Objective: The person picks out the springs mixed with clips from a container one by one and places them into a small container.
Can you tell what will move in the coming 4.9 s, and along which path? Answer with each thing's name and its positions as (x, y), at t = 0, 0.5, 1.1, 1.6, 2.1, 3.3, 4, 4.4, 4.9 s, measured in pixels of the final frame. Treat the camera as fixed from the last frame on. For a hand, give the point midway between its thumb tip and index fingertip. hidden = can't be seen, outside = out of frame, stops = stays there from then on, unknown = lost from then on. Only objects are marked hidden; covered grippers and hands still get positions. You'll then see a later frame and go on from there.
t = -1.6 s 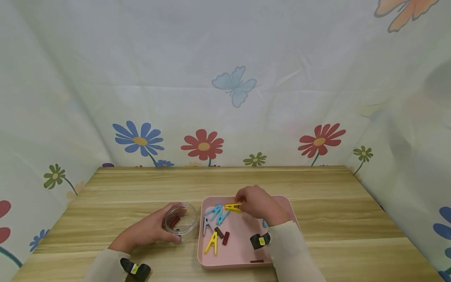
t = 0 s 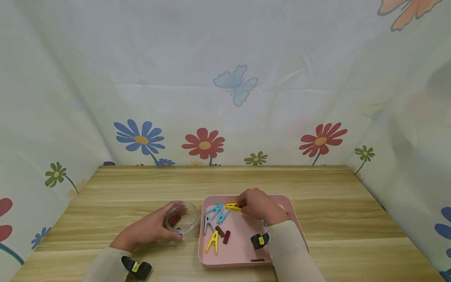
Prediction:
dark brown spring: (241, 205) hidden hidden hidden hidden (240, 206) (235, 206) (232, 205) (229, 204)
right hand: (235, 206) (239, 207) (243, 211) (243, 212) (240, 211) (234, 211) (228, 210) (224, 209) (219, 207)

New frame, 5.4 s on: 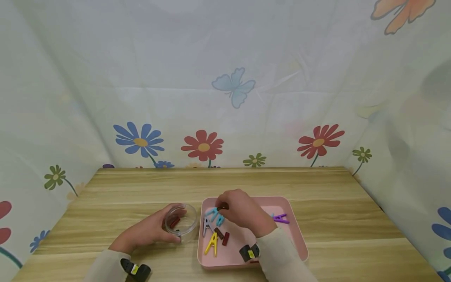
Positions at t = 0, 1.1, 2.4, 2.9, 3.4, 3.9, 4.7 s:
dark brown spring: (223, 207) (215, 208) (205, 209) (200, 212) (196, 217) (191, 221) (186, 223)
right hand: (213, 209) (205, 209) (196, 209) (190, 212) (185, 218) (182, 220) (178, 222)

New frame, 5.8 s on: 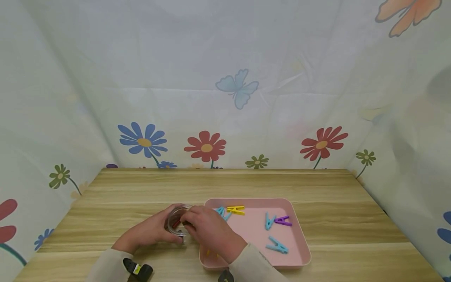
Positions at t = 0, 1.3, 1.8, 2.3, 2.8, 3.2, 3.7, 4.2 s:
right hand: (180, 222) (180, 222) (181, 222) (181, 222) (185, 223) (186, 221) (189, 217) (193, 215)

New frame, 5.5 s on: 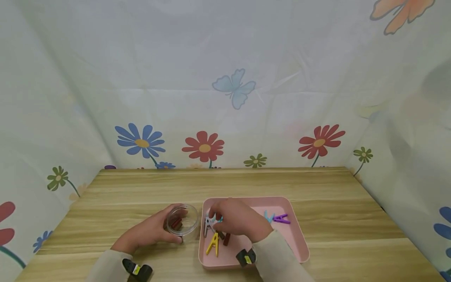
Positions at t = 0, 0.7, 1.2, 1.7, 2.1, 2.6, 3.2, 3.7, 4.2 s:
right hand: (207, 220) (209, 225) (211, 227) (212, 226) (213, 225) (214, 231) (216, 234) (218, 232) (215, 229)

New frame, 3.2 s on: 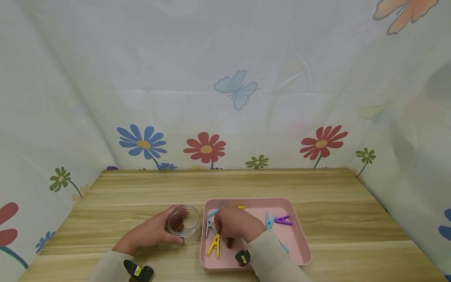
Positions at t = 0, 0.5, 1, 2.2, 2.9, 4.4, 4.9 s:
dark brown spring: (224, 237) hidden hidden (216, 219) (213, 217) (203, 214) (202, 214)
right hand: (218, 235) (220, 233) (216, 230) (208, 222) (205, 219) (193, 214) (193, 214)

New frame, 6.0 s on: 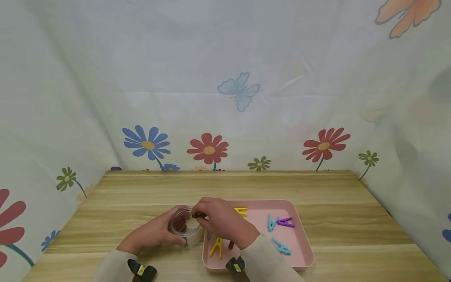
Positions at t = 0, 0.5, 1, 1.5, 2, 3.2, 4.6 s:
right hand: (189, 215) (185, 218) (185, 219) (186, 219) (187, 219) (194, 216) (212, 218)

